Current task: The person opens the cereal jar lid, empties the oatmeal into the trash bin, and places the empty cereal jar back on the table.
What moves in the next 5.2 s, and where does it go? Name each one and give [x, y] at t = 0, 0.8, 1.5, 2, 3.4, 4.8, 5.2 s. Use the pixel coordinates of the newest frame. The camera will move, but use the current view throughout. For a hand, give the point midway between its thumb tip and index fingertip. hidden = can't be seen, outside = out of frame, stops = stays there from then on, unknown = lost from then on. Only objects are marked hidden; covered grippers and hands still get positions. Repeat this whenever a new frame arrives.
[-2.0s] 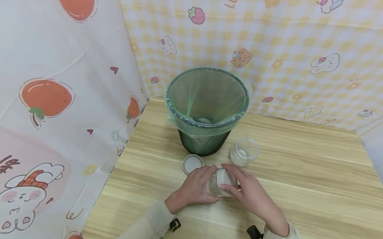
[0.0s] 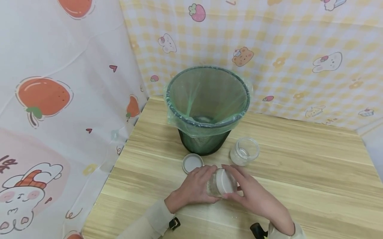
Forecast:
clear oatmeal jar: [212, 183] [212, 183] [217, 181] [217, 181] [217, 182] [219, 187] [220, 189]
white jar lid: [225, 181] [224, 182] [244, 176] [256, 171] [267, 174] stops
right hand: [221, 182] [218, 183] [239, 176] [255, 177] [266, 171] [276, 177] [247, 190]

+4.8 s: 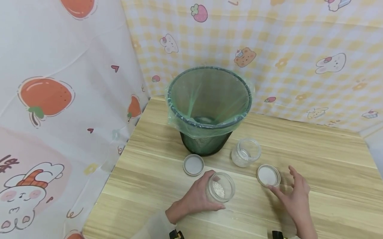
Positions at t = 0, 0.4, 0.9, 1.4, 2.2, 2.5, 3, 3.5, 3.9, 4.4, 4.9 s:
clear oatmeal jar: [220, 188] [221, 190] [221, 191] [220, 191] [219, 193] [219, 193] [220, 192] [227, 191] [243, 177] [258, 164] [271, 133]
left hand: [219, 192] [221, 193] [209, 187] [209, 188] [206, 191] [207, 190] [209, 187] [180, 145] [159, 115] [171, 98] [167, 101]
right hand: [277, 179] [249, 191] [234, 194] [226, 194] [217, 196] [217, 194] [219, 193] [224, 191] [241, 176] [254, 162] [261, 130]

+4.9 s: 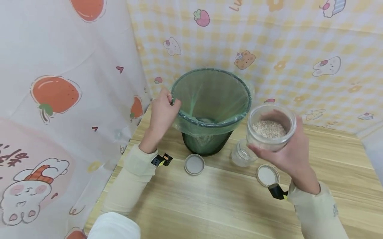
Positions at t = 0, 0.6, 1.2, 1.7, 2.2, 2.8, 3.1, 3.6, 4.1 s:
clear oatmeal jar: [270, 130] [253, 82] [222, 83] [216, 86] [216, 91] [216, 88] [216, 87] [218, 85] [214, 95]
right hand: [260, 128] [243, 84] [219, 84] [214, 85] [213, 91] [214, 87] [214, 87] [217, 84] [211, 93]

